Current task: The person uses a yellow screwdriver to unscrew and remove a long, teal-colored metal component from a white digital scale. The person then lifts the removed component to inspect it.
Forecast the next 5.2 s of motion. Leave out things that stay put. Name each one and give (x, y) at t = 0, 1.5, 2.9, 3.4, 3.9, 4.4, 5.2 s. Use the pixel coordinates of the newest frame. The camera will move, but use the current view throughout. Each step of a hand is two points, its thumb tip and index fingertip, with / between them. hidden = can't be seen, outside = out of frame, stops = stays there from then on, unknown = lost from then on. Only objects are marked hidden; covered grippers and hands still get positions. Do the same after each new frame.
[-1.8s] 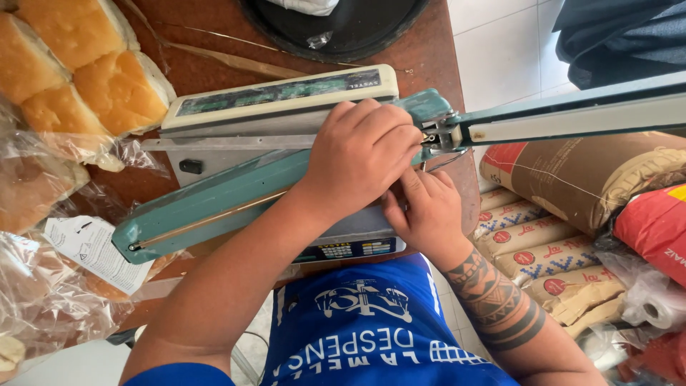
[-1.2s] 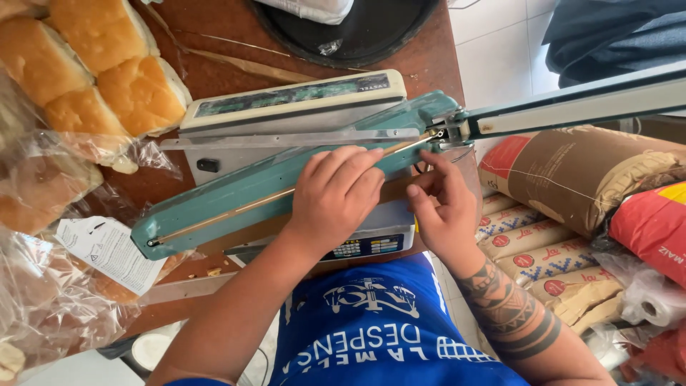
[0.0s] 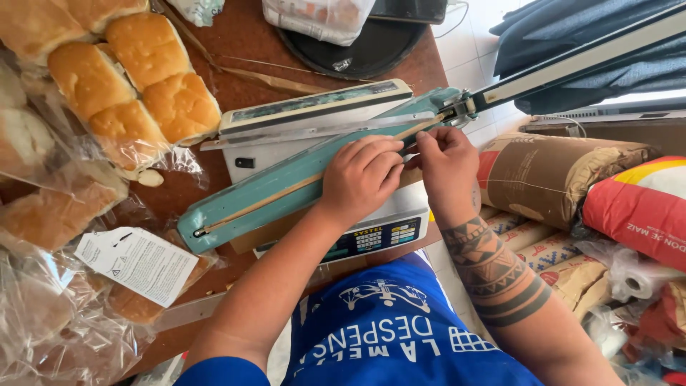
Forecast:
teal impulse heat sealer: (305, 180) (308, 184) (362, 168) (352, 174) (337, 178) (351, 173) (393, 171)
thin heating wire strip: (316, 178) (313, 184) (340, 195) (318, 208) (321, 206) (324, 204) hidden
left hand: (403, 157)/(397, 160) (411, 153)/(408, 150) (471, 128)/(472, 128) (468, 129)/(469, 127) (469, 128)/(479, 127) (465, 124)/(471, 120) (467, 124)/(473, 124)
right hand: (421, 134)/(420, 140) (452, 119)/(439, 118) (457, 135)/(447, 157) (454, 136)/(441, 153) (449, 139)/(438, 153) (451, 138)/(443, 160) (451, 134)/(441, 145)

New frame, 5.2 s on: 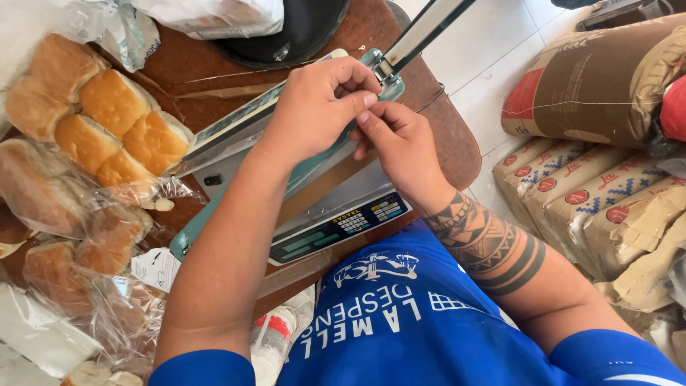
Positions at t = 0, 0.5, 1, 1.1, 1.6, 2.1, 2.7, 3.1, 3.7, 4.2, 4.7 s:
teal impulse heat sealer: (300, 172) (304, 171) (252, 180) (250, 181) (255, 179) (257, 174) (260, 169) stops
thin heating wire strip: hidden hidden (252, 191) (254, 187) (258, 184) (262, 181) (267, 178) stops
left hand: (366, 99)/(374, 96) (367, 95)/(378, 85) (336, 118)/(340, 111) (334, 120)/(336, 115) (329, 125)/(330, 123) (330, 121)/(329, 120) (336, 120)/(332, 115) stops
right hand: (359, 112)/(354, 127) (360, 107)/(357, 124) (357, 101)/(351, 103) (354, 101)/(349, 103) (355, 94)/(348, 96) (357, 95)/(350, 97) (360, 96)/(355, 104) (360, 95)/(356, 106) (358, 100)/(354, 106) stops

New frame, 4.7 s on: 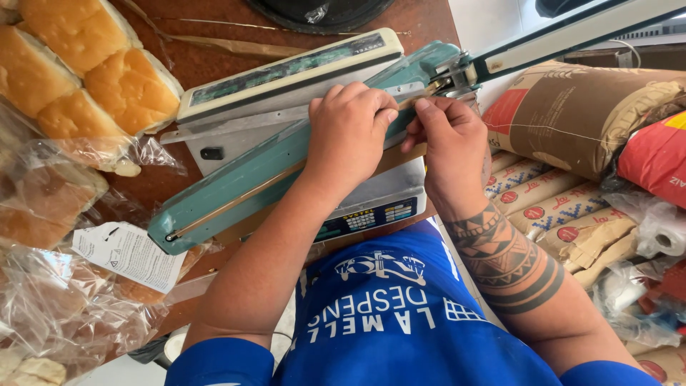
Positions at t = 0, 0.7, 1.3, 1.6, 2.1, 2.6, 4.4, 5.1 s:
yellow screwdriver: (432, 172) (432, 172) (432, 172) (432, 172) (432, 172) (433, 171) (504, 95) (498, 90)
thin heating wire strip: (297, 166) (301, 165) (300, 167) (292, 176) (273, 183) (280, 179) (289, 176) (291, 175)
flat metal strip with holes: (293, 113) (293, 113) (293, 113) (293, 113) (293, 113) (293, 113) (280, 144) (283, 145)
left hand: (394, 111)/(393, 108) (411, 108)/(407, 104) (409, 104)/(410, 101) (411, 96)/(410, 102) (413, 94)/(410, 100) (413, 90)/(405, 109) (398, 101)/(409, 104) (403, 96)/(416, 101)
right hand: (421, 101)/(414, 104) (423, 101)/(417, 106) (460, 149)/(458, 149) (453, 166)/(452, 168) (433, 173)/(446, 176) (430, 178)/(447, 175) (575, 102)/(549, 67) (564, 92)/(542, 61)

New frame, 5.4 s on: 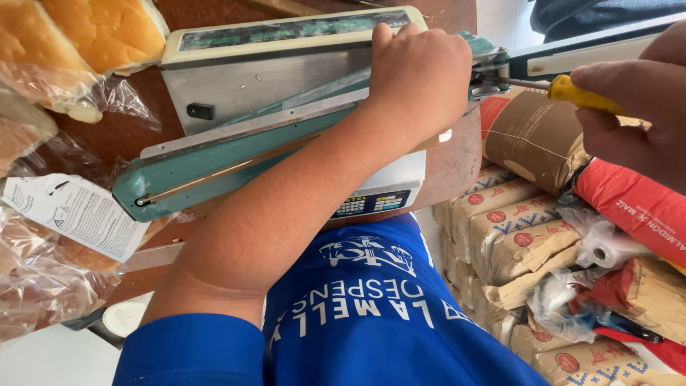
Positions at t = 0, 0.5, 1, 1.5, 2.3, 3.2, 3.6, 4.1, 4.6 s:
teal impulse heat sealer: (300, 133) (301, 133) (303, 132) (307, 124) stops
yellow screwdriver: (568, 90) (563, 91) (560, 94) (554, 97) (556, 96) (576, 98) (574, 100) (569, 97) (566, 96)
flat metal strip with holes: (295, 114) (296, 114) (295, 106) (296, 84) stops
left hand: (431, 76)/(447, 87) (438, 78)/(454, 83) (442, 74)/(453, 89) (444, 86)/(455, 92) (449, 79)/(459, 91) (449, 81)/(460, 91) (453, 78)/(462, 91) stops
right hand: (592, 105)/(582, 71) (583, 106)/(576, 73) (583, 107)/(576, 78) (568, 103)/(562, 87) (572, 109)/(567, 89) (604, 117)/(592, 84) (601, 120)/(589, 85) (597, 112)/(583, 85) (588, 110)/(579, 86)

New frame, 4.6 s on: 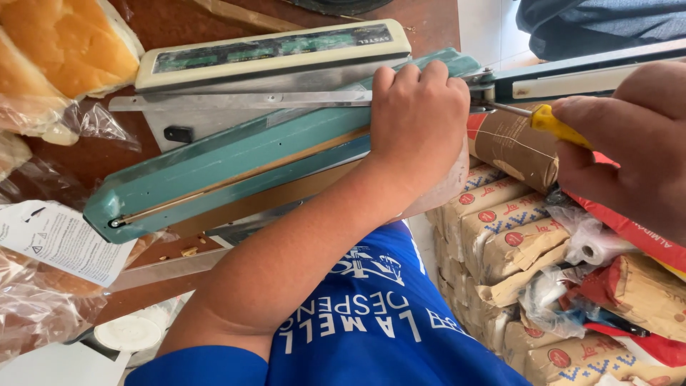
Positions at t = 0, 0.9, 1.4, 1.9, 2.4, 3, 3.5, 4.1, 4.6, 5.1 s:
yellow screwdriver: (547, 120) (536, 119) (520, 120) (512, 128) (512, 128) (545, 126) (516, 121) (521, 125) (565, 130) (575, 147)
right hand: (569, 132)/(559, 108) (553, 123)/(555, 112) (541, 111)/(589, 151) (529, 118)/(576, 163) (531, 131)/(561, 143) (560, 128)/(559, 136) (557, 124)/(568, 148) (577, 128)/(582, 140) (588, 165)/(609, 121) (589, 180)/(631, 125)

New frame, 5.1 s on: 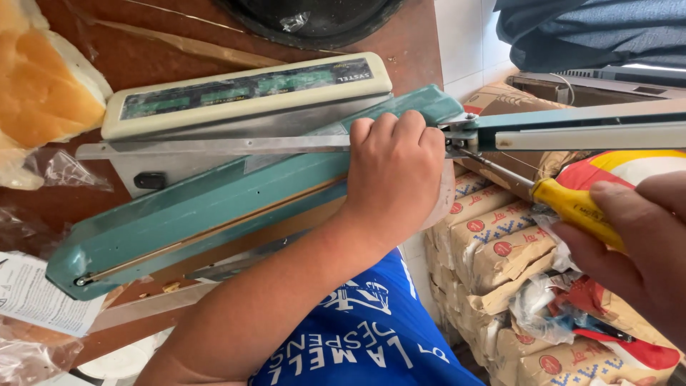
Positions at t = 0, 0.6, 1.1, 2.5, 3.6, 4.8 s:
teal impulse heat sealer: (270, 193) (271, 190) (270, 188) (273, 193) (280, 193) (293, 199)
yellow screwdriver: (555, 197) (533, 177) (531, 176) (555, 188) (612, 218) (563, 174)
thin heating wire strip: (259, 211) (260, 212) (261, 210) (264, 214) (268, 211) (285, 226)
left hand: (422, 140)/(425, 158) (424, 137)/(425, 156) (422, 140)/(425, 157) (415, 148)/(421, 159) (437, 141)/(430, 148) (471, 189)/(463, 183)
right hand: (570, 231)/(608, 180) (557, 202)/(587, 166) (550, 203)/(585, 167) (576, 215)/(615, 172) (523, 228)/(541, 241) (475, 182)/(497, 192)

